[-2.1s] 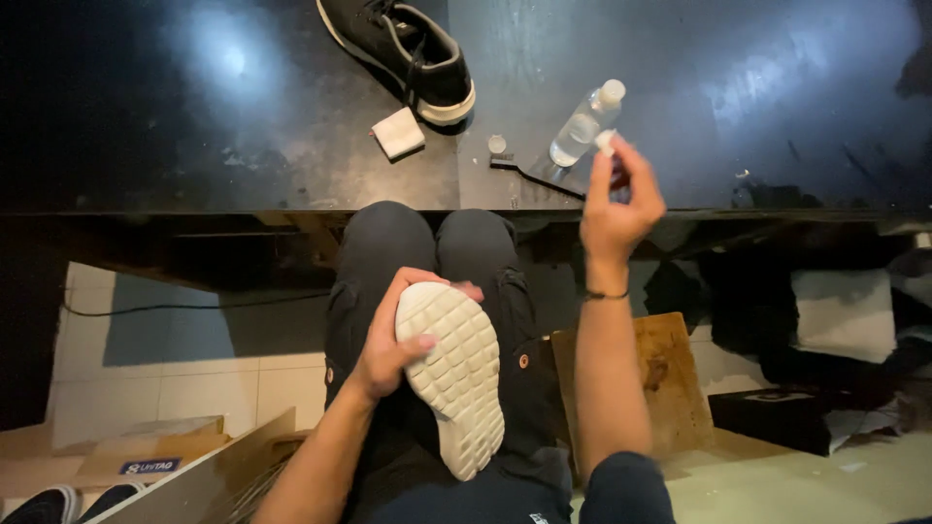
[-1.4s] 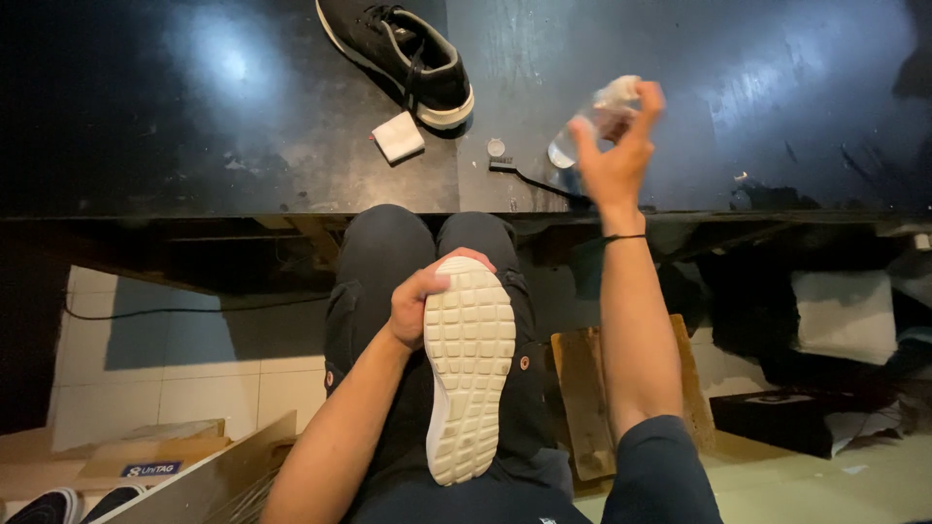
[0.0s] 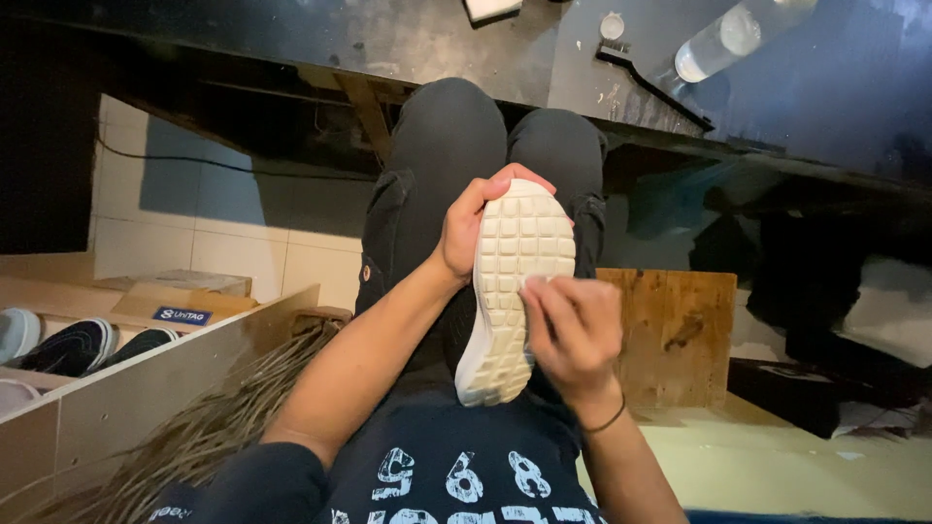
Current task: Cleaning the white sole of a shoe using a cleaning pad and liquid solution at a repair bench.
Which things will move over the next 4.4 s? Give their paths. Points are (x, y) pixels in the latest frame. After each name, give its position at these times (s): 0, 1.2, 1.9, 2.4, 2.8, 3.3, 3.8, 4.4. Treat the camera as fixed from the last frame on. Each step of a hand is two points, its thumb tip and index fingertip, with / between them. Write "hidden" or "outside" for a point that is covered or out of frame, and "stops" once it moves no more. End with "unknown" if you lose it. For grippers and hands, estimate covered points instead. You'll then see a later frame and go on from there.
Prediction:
black sneaker with white waffle sole: (515, 288) (518, 282) (519, 280) (519, 281) (519, 293) (513, 300) (530, 318) (536, 327)
small white cleaning pad: (530, 282) hidden hidden hidden (569, 262) (592, 270) stops
left hand: (508, 179)/(559, 185) (510, 182)/(551, 186) (509, 180)/(547, 195) (511, 183)/(553, 187) (513, 184)/(554, 187) (523, 222)/(548, 204) (554, 354)/(558, 252) (573, 385)/(550, 266)
right hand: (525, 286)/(532, 285) (489, 288)/(496, 291) (497, 294)/(496, 297) (499, 285)/(504, 284) (569, 261)/(574, 267) (591, 275)/(601, 275) (604, 280)/(611, 279) (596, 275)/(600, 276)

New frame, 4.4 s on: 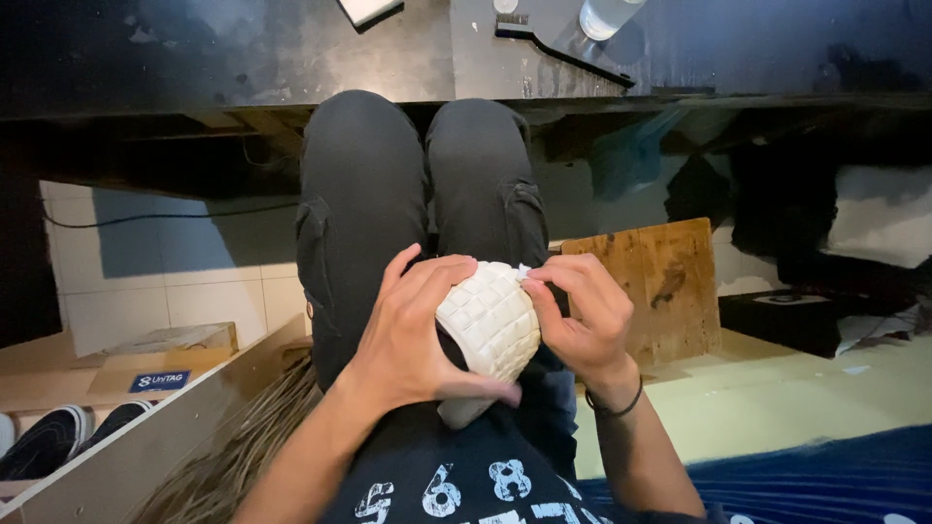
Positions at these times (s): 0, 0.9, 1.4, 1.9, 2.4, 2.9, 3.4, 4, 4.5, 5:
black sneaker with white waffle sole: (489, 332) (462, 333) (458, 334) (451, 337) (450, 309) (454, 337) (446, 330) (462, 333) stops
small white cleaning pad: (524, 272) hidden hidden hidden hidden hidden hidden hidden hidden (539, 259)
left hand: (519, 396)/(476, 275) (485, 378)/(463, 293) (493, 364)/(463, 286) (481, 373)/(461, 287) (483, 358)/(466, 277) (468, 363)/(443, 278) (479, 358)/(457, 275) (476, 358)/(453, 279) stops
right hand: (527, 273)/(530, 274) (480, 344)/(481, 339) (483, 335)/(481, 327) (470, 345)/(472, 337) (434, 355)/(443, 351) (486, 300)/(490, 297) (459, 324)/(467, 319) (490, 297)/(494, 298) (488, 300)/(492, 298) (543, 258)/(544, 264)

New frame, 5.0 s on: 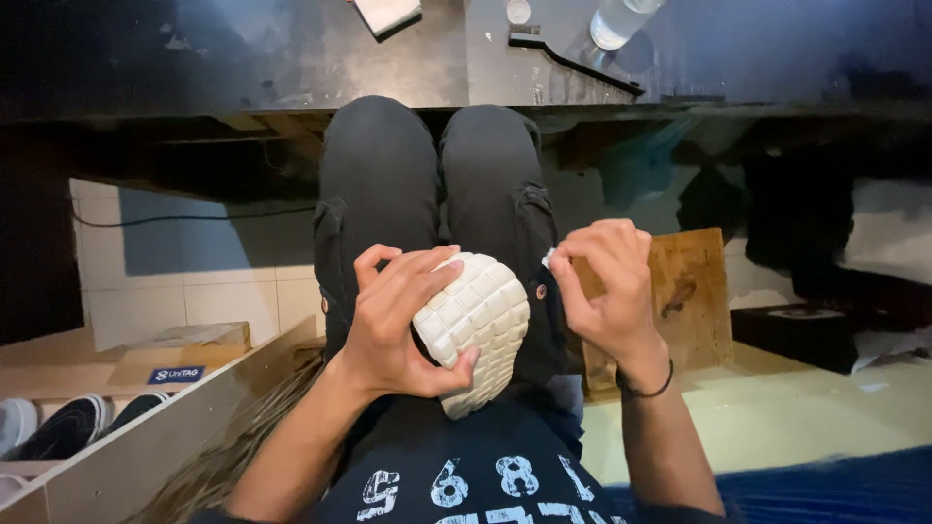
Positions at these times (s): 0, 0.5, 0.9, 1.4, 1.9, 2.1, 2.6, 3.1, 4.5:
black sneaker with white waffle sole: (476, 325) (473, 325) (467, 321) (469, 327) (483, 345) (487, 353) (491, 348) (496, 344) (471, 333)
small white cleaning pad: (549, 258) hidden hidden hidden (531, 289) (533, 298) hidden hidden hidden
left hand: (483, 351)/(462, 274) (487, 351)/(467, 275) (491, 347)/(472, 269) (480, 358)/(459, 275) (494, 396)/(480, 312) (547, 437)/(478, 303) (516, 376)/(488, 321) (514, 369)/(487, 317) (501, 354)/(476, 301)
right hand: (553, 256)/(554, 262) (512, 283)/(519, 286) (488, 303)/(491, 310) (504, 289)/(506, 292) (531, 298)/(542, 293) (530, 315)/(541, 309) (530, 339)/(530, 335) (530, 313)/(535, 311) (493, 324)/(497, 322)

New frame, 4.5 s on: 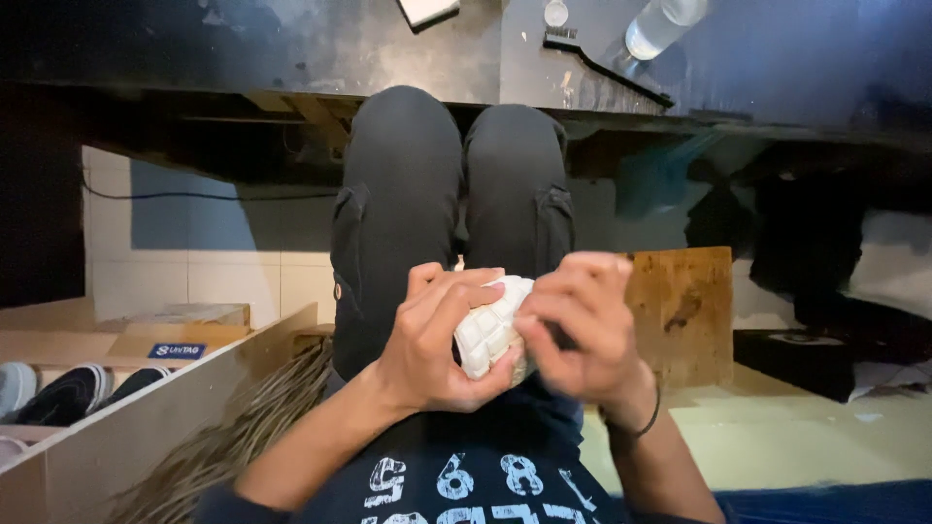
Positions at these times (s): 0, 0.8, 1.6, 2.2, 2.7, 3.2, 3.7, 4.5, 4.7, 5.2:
black sneaker with white waffle sole: (492, 329) (493, 330) (482, 320) (508, 348) (515, 348) (504, 339) (500, 329) stops
small white cleaning pad: hidden hidden (590, 266) (554, 310) (557, 315) hidden hidden hidden hidden hidden
left hand: (520, 353)/(500, 298) (509, 352)/(495, 298) (478, 349)/(463, 302) (519, 385)/(514, 301) (521, 373)/(524, 309) (532, 355)/(540, 287) (533, 354)/(546, 284) (526, 349)/(538, 283) (524, 351)/(537, 281) (528, 351)/(542, 287)
right hand: (518, 321)/(519, 320) (527, 305)/(525, 304) (603, 264)/(598, 273) (549, 321)/(564, 318) (560, 328)/(564, 318) (527, 341)/(523, 329) (502, 356)/(504, 341) (523, 328)/(527, 313) (517, 332)/(520, 315) (496, 347)/(501, 340)

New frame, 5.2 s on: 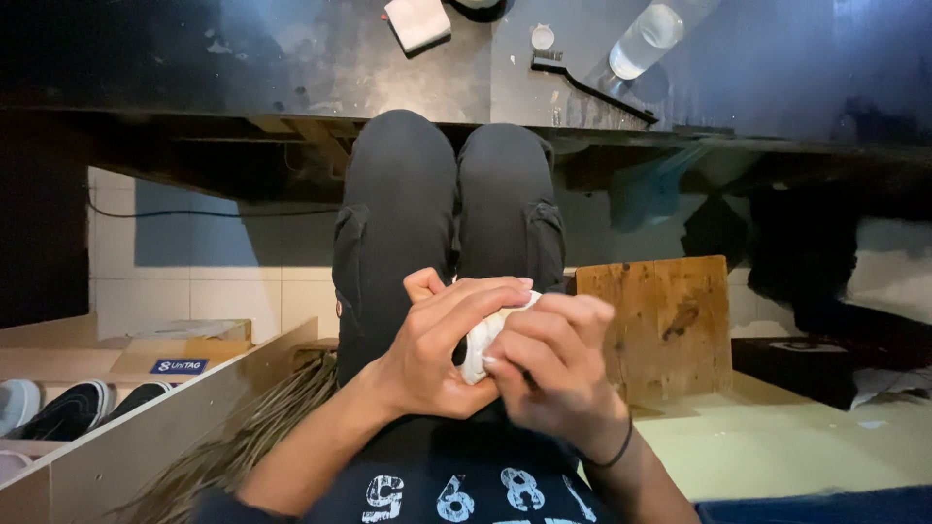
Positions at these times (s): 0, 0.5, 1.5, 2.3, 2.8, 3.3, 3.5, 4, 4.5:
black sneaker with white waffle sole: (484, 336) (499, 336) (494, 340) (505, 344) (501, 350) (489, 341) (493, 337) (481, 330) (476, 320)
small white cleaning pad: hidden (539, 307) (524, 301) (578, 315) (544, 312) (503, 331) hidden hidden hidden
left hand: (516, 358)/(528, 296) (514, 360)/(524, 297) (515, 358)/(521, 296) (525, 363)/(510, 299) (532, 374)/(500, 321) (509, 348)/(499, 318) (520, 346)/(503, 314) (506, 336)/(493, 309) (505, 333)/(493, 298)
right hand: (486, 355)/(492, 348) (539, 309)/(543, 306) (528, 310)/(527, 312) (578, 326)/(587, 319) (538, 323)/(548, 318) (504, 335)/(505, 330) (513, 330)/(518, 336) (505, 319)/(506, 325) (484, 330)/(490, 332)

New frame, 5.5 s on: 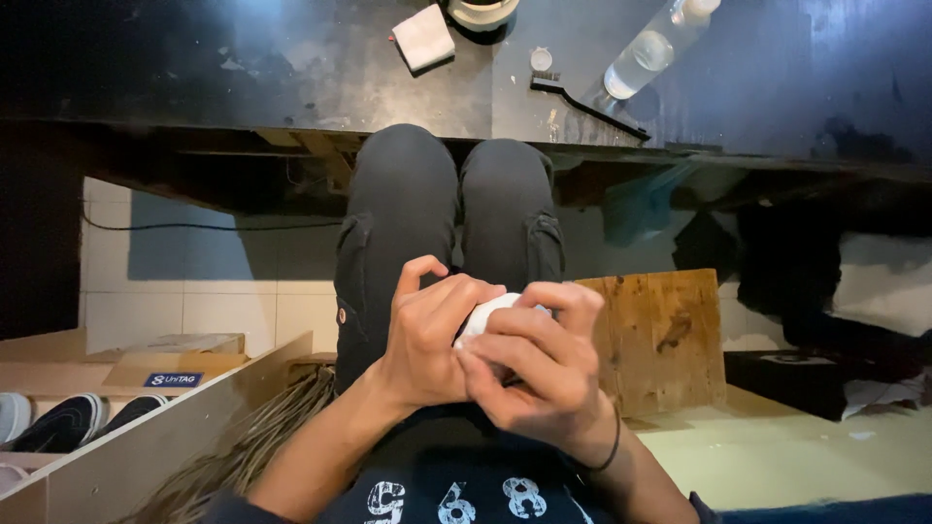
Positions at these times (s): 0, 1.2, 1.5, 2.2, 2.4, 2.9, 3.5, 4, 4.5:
black sneaker with white waffle sole: (485, 316) (468, 306) (484, 294) (459, 320) (449, 310) (445, 353) (450, 368) stops
small white cleaning pad: hidden (564, 268) (569, 277) (535, 293) (523, 301) (524, 314) (491, 328) hidden hidden
left hand: (489, 329)/(498, 304) (468, 279)/(449, 223) (466, 234)/(483, 188) (457, 258)/(449, 223) (458, 260)/(465, 200) (478, 290)/(467, 289) (489, 294)/(420, 306) (506, 290)/(441, 318) (515, 295)/(466, 296)
right hand: (470, 336)/(474, 346) (582, 262)/(571, 270) (584, 266)/(595, 258) (538, 298)/(546, 286) (532, 308)/(535, 299) (526, 322)/(531, 313) (493, 330)/(496, 330) (470, 345)/(472, 349) (453, 341)/(459, 346)

